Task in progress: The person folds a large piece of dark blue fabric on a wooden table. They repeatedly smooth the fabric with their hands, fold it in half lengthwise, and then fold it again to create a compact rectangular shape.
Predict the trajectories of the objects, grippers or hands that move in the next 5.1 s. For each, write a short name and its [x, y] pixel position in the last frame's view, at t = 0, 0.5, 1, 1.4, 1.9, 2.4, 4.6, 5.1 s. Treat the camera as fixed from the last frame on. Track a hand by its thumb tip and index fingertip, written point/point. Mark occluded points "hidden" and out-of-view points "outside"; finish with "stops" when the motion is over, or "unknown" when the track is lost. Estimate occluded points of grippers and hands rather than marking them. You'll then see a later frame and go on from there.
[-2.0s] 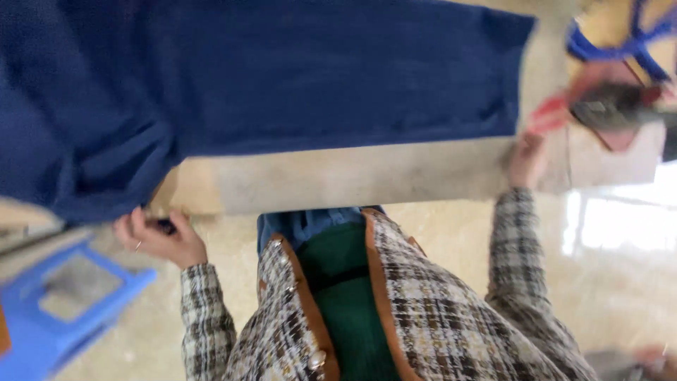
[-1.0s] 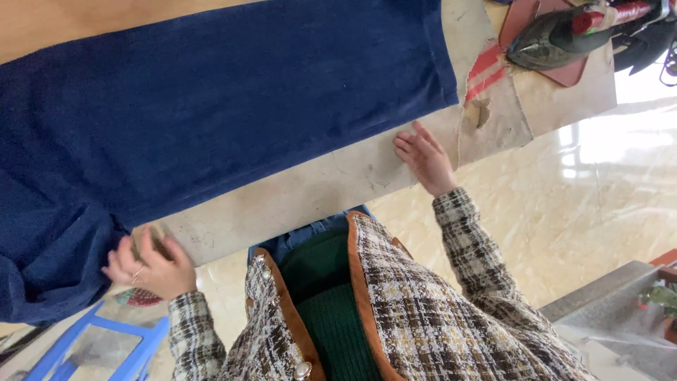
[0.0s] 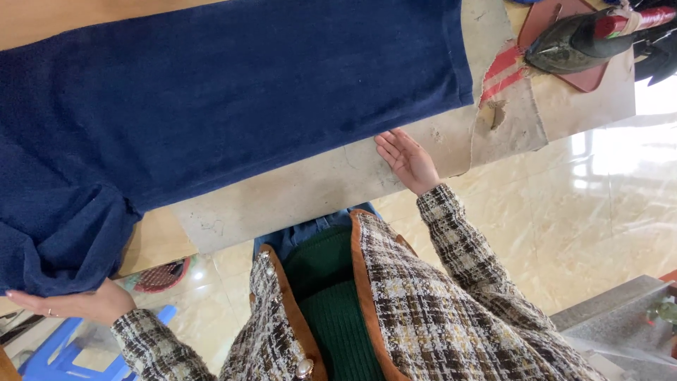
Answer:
dark blue velvet trousers: [169, 116] [126, 133] [79, 135] [120, 167] [116, 172] [179, 129] [154, 60] [172, 135]
left hand: [69, 258]/[9, 293] [40, 261]/outside [94, 212]/[91, 209] [253, 203]/[248, 182] [86, 239]/[78, 245] [111, 231]/[135, 224] unknown
right hand: [400, 133]/[393, 132] [390, 105]/[382, 115] outside [252, 184]/[229, 154] [284, 188]/[268, 178] [457, 87]/[436, 77] [513, 25]/[527, 37] [471, 104]/[494, 93]

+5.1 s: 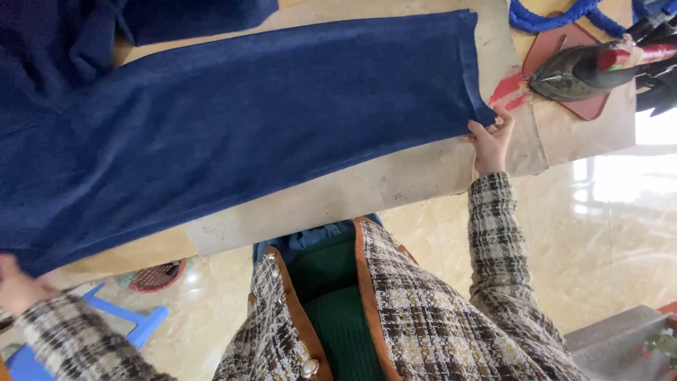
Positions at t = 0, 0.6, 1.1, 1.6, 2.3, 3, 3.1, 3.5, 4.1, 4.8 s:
dark blue velvet trousers: [180, 138] [184, 144] [182, 155] [187, 158] [187, 158] [186, 157] [186, 158] [186, 159] [176, 160] [153, 167]
right hand: [471, 121]/[494, 112] [478, 107]/[486, 96] [455, 60]/[462, 56] [459, 76]/[473, 75] [452, 78]/[462, 72] [463, 68]/[479, 69] [462, 71]/[481, 72] [472, 68]/[482, 71] [464, 53]/[469, 48] [461, 49]/[458, 41]

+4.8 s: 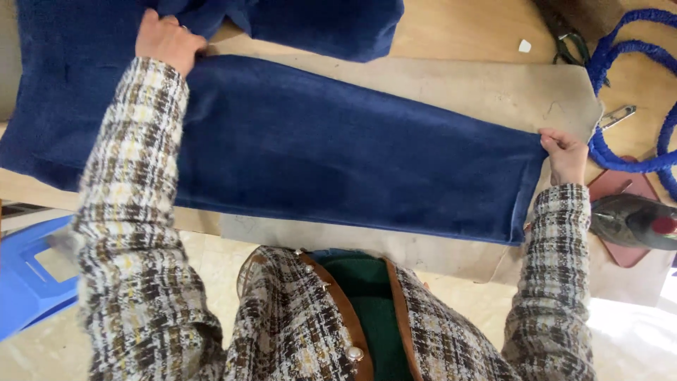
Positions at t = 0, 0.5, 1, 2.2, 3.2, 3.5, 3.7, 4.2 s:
dark blue velvet trousers: [243, 116] [239, 108] [238, 102] [260, 105] [338, 98] [336, 102] [341, 102] [342, 102]
left hand: [194, 48]/[205, 50] [185, 28]/[186, 27] [190, 27]/[181, 3] [173, 163]/[178, 163] [214, 98]/[197, 81] [266, 126]/[254, 141] [279, 137]/[267, 146] [240, 155]/[237, 148]
right hand: [541, 136]/[541, 129] [549, 140]/[551, 138] [542, 130]/[545, 127] [244, 18]/[243, 19] [352, 15]/outside [351, 18]/[356, 11] [354, 15]/[359, 17] [356, 8]/[359, 9]

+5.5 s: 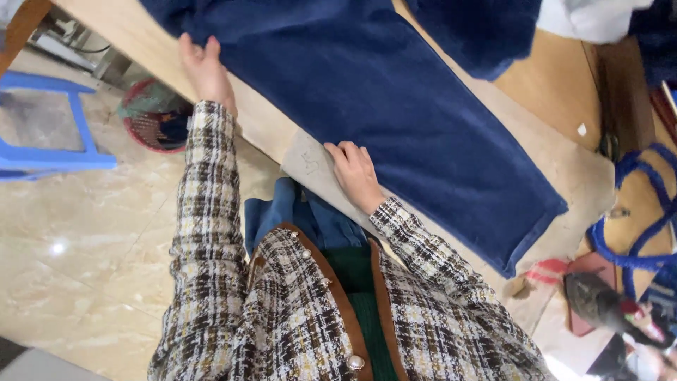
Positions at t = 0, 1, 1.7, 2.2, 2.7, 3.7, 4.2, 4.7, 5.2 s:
dark blue velvet trousers: [354, 74] [238, 109] [244, 100] [244, 84] [244, 70] [251, 104] [256, 87] stops
left hand: [213, 40]/[190, 31] [96, 172]/[112, 165] unknown
right hand: [343, 159]/[329, 145] [500, 167]/[497, 159] [552, 192]/[554, 190] unknown

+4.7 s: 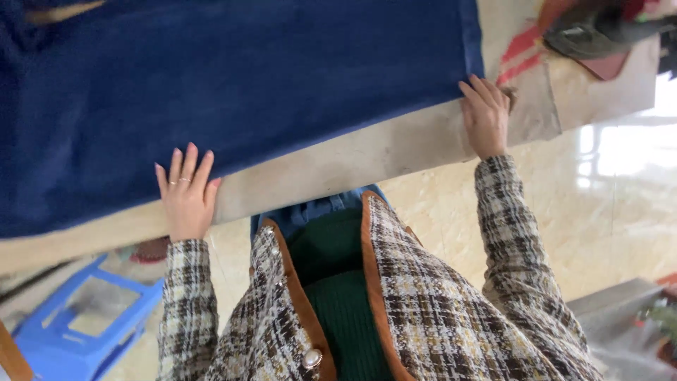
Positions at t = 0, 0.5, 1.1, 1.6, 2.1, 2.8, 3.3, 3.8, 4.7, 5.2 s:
dark blue velvet trousers: [169, 95] [169, 95] [169, 95] [169, 95] [169, 95] [169, 95] [169, 95] [170, 72] [151, 87] [151, 87]
left hand: [218, 178]/[209, 153] [100, 196]/[76, 179] [144, 134]/[132, 115] unknown
right hand: [463, 97]/[460, 82] [432, 112]/[417, 94] [385, 118]/[375, 100] [381, 127]/[374, 108] [379, 131]/[371, 113] [376, 128]/[368, 109] [381, 123]/[374, 103] [381, 124]/[375, 105] [379, 129]/[373, 110] [448, 124]/[464, 98]

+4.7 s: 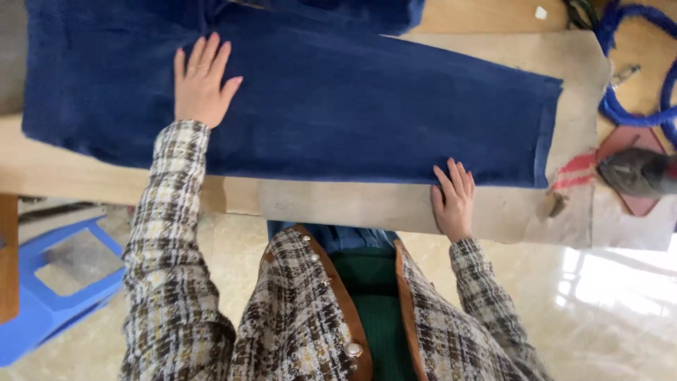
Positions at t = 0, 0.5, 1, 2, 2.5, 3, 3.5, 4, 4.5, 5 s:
left hand: [239, 77]/[229, 42] [311, 160]/[300, 126] [412, 195]/[431, 169] [439, 181]/[454, 170] [446, 162]/[458, 153] [448, 163]/[460, 153] [419, 169]/[428, 143] [352, 111]/[340, 81] [364, 209]/[362, 179] [364, 198]/[359, 169]
right hand: [435, 186]/[435, 168] [491, 202]/[510, 185] [522, 202]/[533, 193] [523, 164]/[534, 187] [514, 174]/[526, 162] [503, 167]/[510, 156] [501, 183]/[501, 177] [503, 185]/[508, 171] [394, 200]/[395, 177] [396, 176]/[394, 153]

